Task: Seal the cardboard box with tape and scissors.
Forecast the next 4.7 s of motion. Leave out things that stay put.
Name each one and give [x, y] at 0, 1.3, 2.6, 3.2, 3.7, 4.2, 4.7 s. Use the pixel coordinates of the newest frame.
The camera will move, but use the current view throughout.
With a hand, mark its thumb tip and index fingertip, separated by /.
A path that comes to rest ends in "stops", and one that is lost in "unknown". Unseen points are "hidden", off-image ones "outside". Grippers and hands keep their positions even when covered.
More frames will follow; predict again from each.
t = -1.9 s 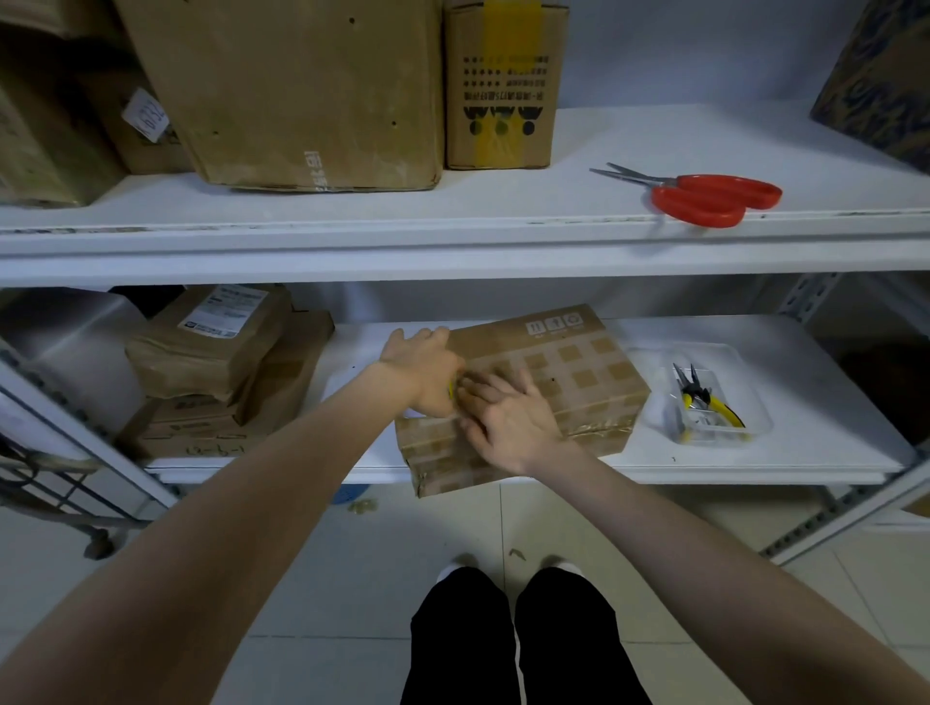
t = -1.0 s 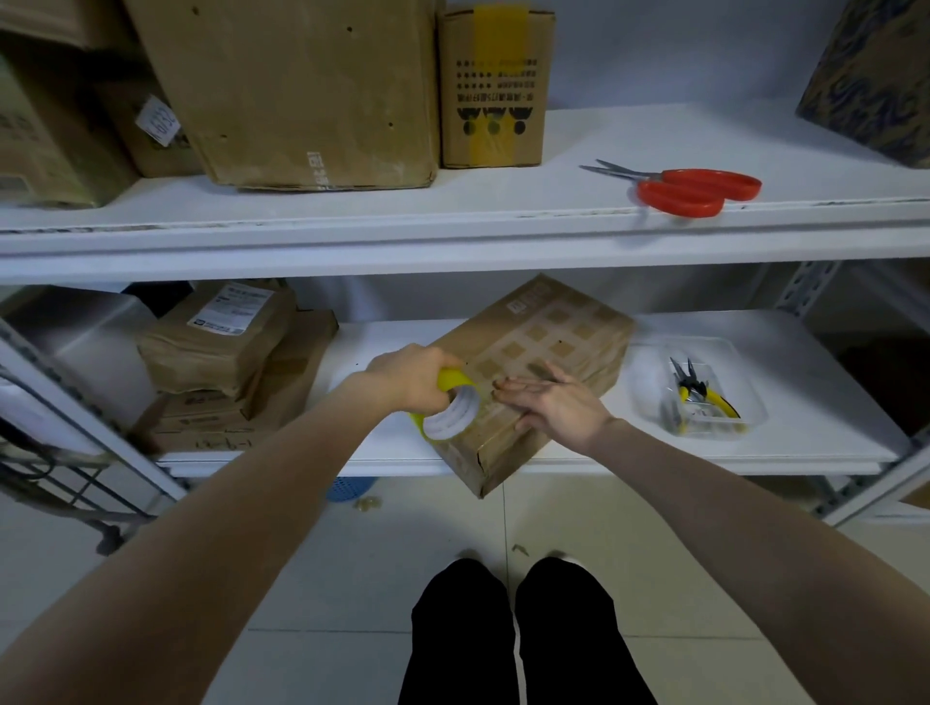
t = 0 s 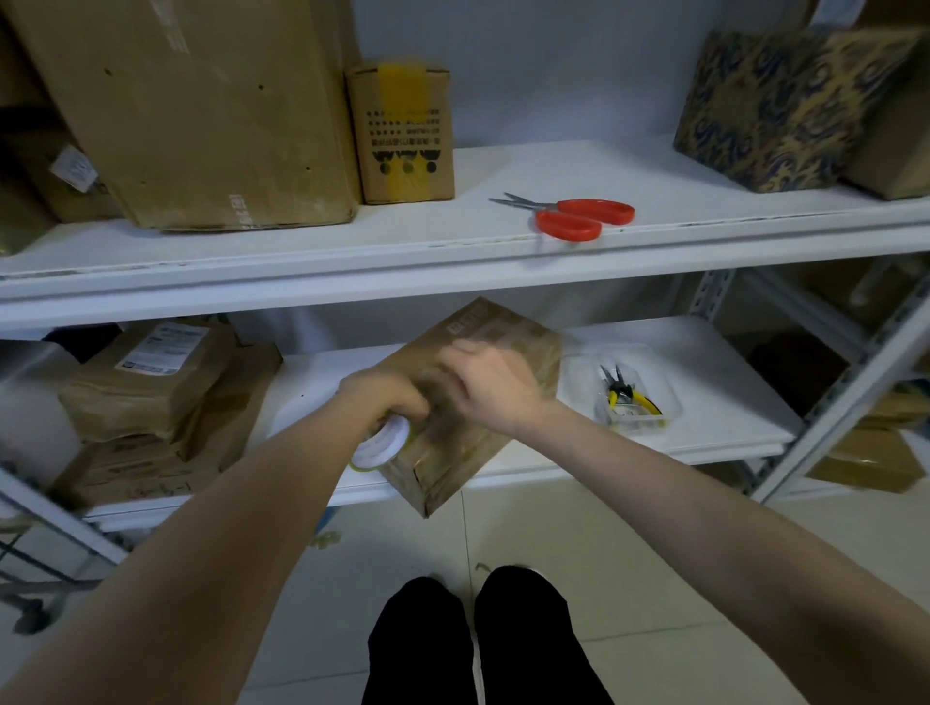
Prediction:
yellow tape roll: [378, 440] [374, 445] [357, 445] [390, 454] [396, 466] [375, 471] [378, 501]
red-handled scissors: [568, 215] [511, 447] [457, 458] [465, 356] [568, 208] [575, 209] [575, 209]
left hand: [417, 414]/[404, 419] [408, 405]/[399, 402] [403, 417]/[392, 415] [432, 425]/[431, 414] [437, 441]/[427, 442] [415, 439]/[407, 448] [424, 468]/[420, 475]
right hand: [452, 372]/[443, 362] [489, 422]/[515, 475] [428, 433]/[466, 476] [447, 363]/[481, 357] [565, 209]/[590, 211] [456, 363]/[449, 358] [425, 436]/[412, 424]

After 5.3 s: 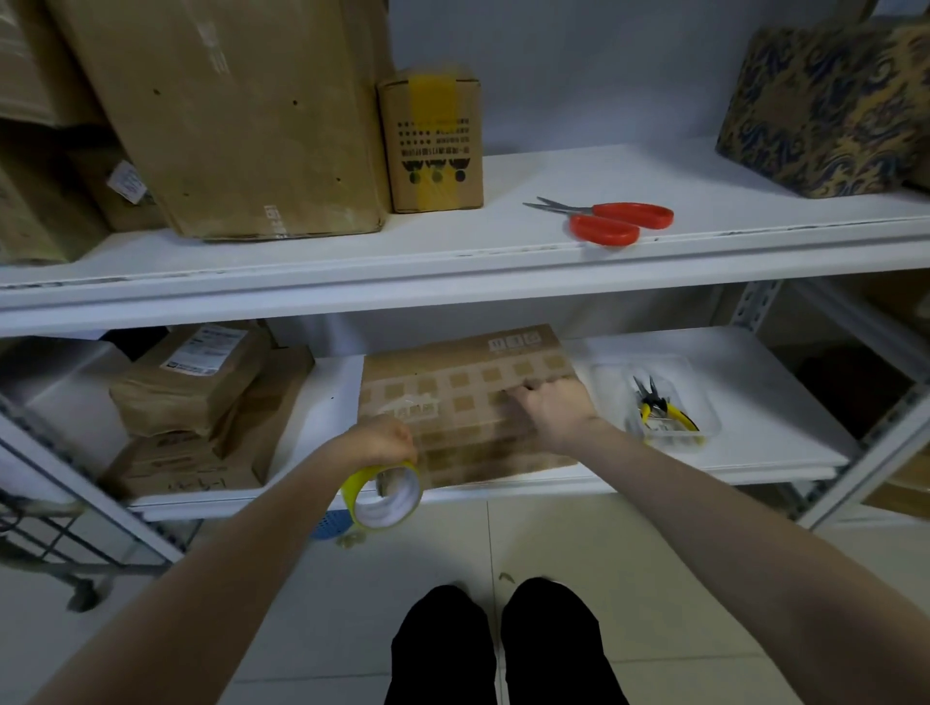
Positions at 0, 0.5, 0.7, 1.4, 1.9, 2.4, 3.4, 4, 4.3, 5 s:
checkered cardboard box: [468, 406] [489, 427] [491, 422] stops
yellow tape roll: [382, 493] [418, 492] [423, 485] [458, 444] [470, 444] [436, 467] [449, 489] [449, 491] [448, 493] [437, 510]
left hand: [411, 454]/[410, 461] [441, 446]/[444, 452] [441, 439]/[446, 446] [465, 411]/[450, 377] [493, 393]/[479, 394] [472, 428]/[477, 397] [461, 441]/[494, 421] [464, 440]/[497, 418] [468, 439]/[495, 418] [456, 463]/[450, 465]
right hand: [522, 432]/[518, 390] [525, 477]/[516, 426] [499, 467]/[514, 434] [485, 410]/[492, 430] [512, 379]/[522, 393] [515, 389]/[522, 397] [512, 407]/[538, 344] [505, 443]/[490, 412] [493, 448]/[494, 415] [502, 449]/[501, 403]

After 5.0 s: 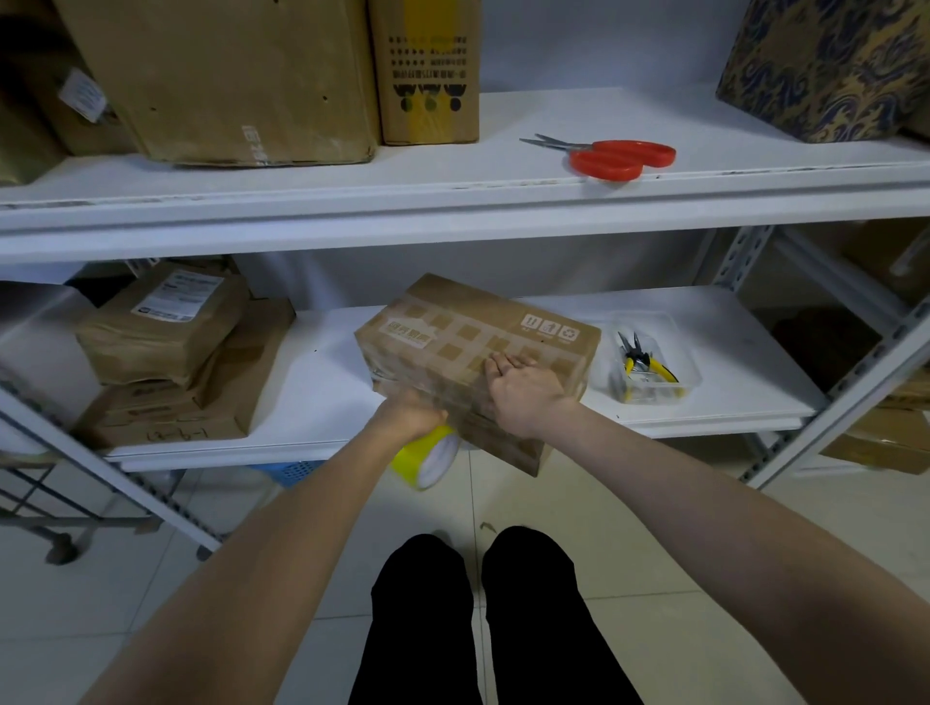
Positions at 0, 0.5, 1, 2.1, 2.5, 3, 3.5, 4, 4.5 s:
yellow tape roll: [426, 455] [432, 458] [438, 447] [429, 439] [436, 445] [441, 452] [428, 452] [393, 429] [406, 429]
red-handled scissors: [606, 156] [606, 156] [606, 156] [549, 264] [560, 429] [512, 425] [498, 417] [509, 376] [463, 325]
left hand: [445, 410]/[438, 412] [450, 420]/[448, 420] [453, 395]/[454, 397] [445, 376]/[432, 365] [449, 374]/[442, 374] [464, 403]/[466, 395] [444, 405]/[446, 409] [406, 385]/[415, 390] [425, 390]/[435, 398]
right hand: [490, 397]/[489, 352] [461, 370]/[486, 359] [531, 258]/[520, 237] [534, 274]/[566, 305] [525, 413]/[563, 450] [475, 409]/[523, 449] [464, 413]/[490, 427] [470, 365]/[508, 389] [466, 342]/[470, 336]

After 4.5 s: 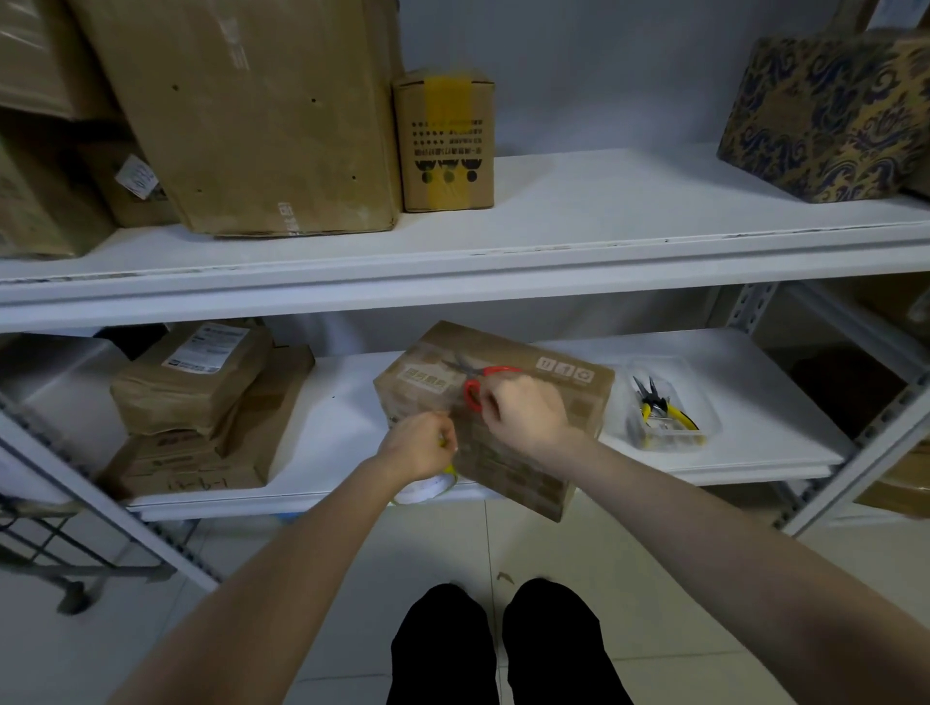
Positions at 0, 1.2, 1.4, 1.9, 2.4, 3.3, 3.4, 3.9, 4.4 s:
checkered cardboard box: [496, 411] [498, 417] [516, 412] [502, 402] [495, 400] stops
yellow tape roll: [424, 481] [497, 490] [466, 474] [443, 480] [451, 481] [453, 472] [464, 481] [472, 492] [472, 493]
left hand: [443, 442]/[452, 450] [511, 445]/[516, 448] [478, 427]/[482, 429] [464, 430]/[464, 431] [473, 431]/[478, 420] [475, 420]/[473, 405] [473, 431]/[476, 418] [487, 422]/[507, 415] [487, 429]/[504, 422]
right hand: [483, 394]/[486, 388] [557, 404]/[590, 380] [557, 416]/[590, 403] [502, 411]/[507, 442] [485, 425]/[483, 440] [514, 374]/[512, 375] [509, 379]/[506, 379] [506, 391]/[503, 387] [524, 395]/[546, 355]

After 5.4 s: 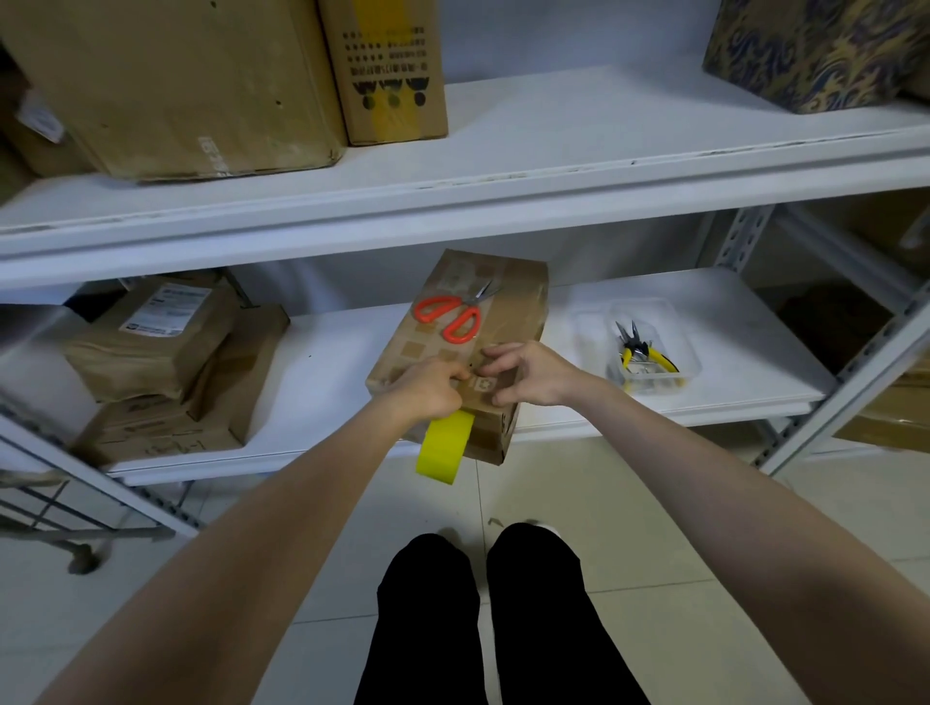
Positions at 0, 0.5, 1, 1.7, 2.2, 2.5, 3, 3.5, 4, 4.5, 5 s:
yellow tape roll: [445, 445] [447, 443] [447, 443] [445, 447] [444, 462] [444, 453] [423, 474] [426, 469] [430, 470] [428, 467] [423, 468]
red-handled scissors: [455, 313] [455, 313] [436, 320] [443, 322] [440, 369] [437, 363] [434, 356] [454, 371] [491, 385] [542, 436] [494, 438]
left hand: [455, 393]/[472, 375] [436, 377]/[440, 386] [446, 384]/[462, 372] [467, 401]/[452, 407] [475, 428]/[461, 427] [477, 418]/[459, 417] [445, 426]/[450, 434] [446, 425]/[451, 430] [444, 424]/[448, 426] [445, 421]/[446, 423] [442, 428]/[446, 422]
right hand: [494, 401]/[480, 374] [482, 332]/[457, 329] [449, 320]/[466, 327] [489, 327]/[490, 318] [492, 375]/[488, 374] [494, 362]/[489, 359] [485, 358]/[486, 351] [436, 389]/[491, 343] [483, 389]/[519, 384] [499, 432]/[551, 456] [455, 423]/[500, 458]

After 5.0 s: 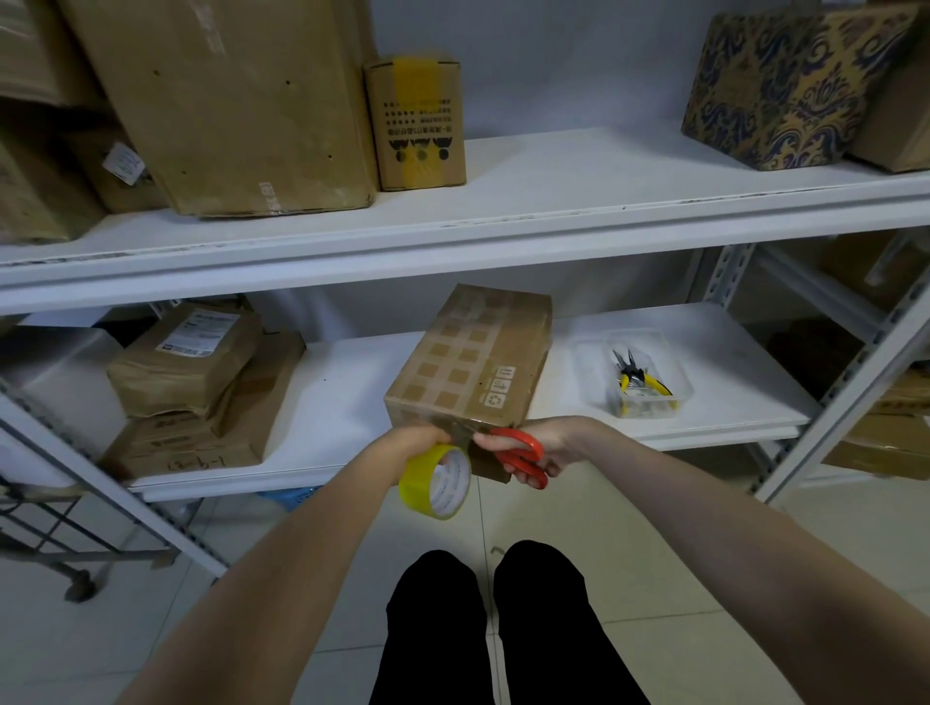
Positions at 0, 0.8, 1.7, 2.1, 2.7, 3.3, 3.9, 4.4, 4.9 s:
checkered cardboard box: [474, 376] [474, 376] [474, 376] [474, 376] [474, 376] [474, 375] [476, 368] [440, 380] [442, 378]
yellow tape roll: [434, 481] [389, 472] [413, 446] [401, 480] [415, 478] [396, 456] [401, 454] [359, 434] [406, 432]
red-handled scissors: [503, 451] [517, 429] [532, 194] [548, 190] stops
left hand: [454, 442]/[457, 438] [405, 423]/[403, 428] [437, 394]/[436, 410] [420, 432]/[422, 443] [439, 435]/[437, 440] [406, 405]/[407, 419] [407, 412]/[405, 423] [366, 385]/[363, 393] [423, 383]/[426, 391]
right hand: [468, 434]/[509, 468] [492, 439]/[531, 447] [545, 166]/[560, 182] [458, 387]/[467, 376] [497, 395]/[490, 389] [511, 414]/[506, 434] [503, 368]/[520, 384] [453, 393]/[486, 377] [451, 385]/[447, 385]

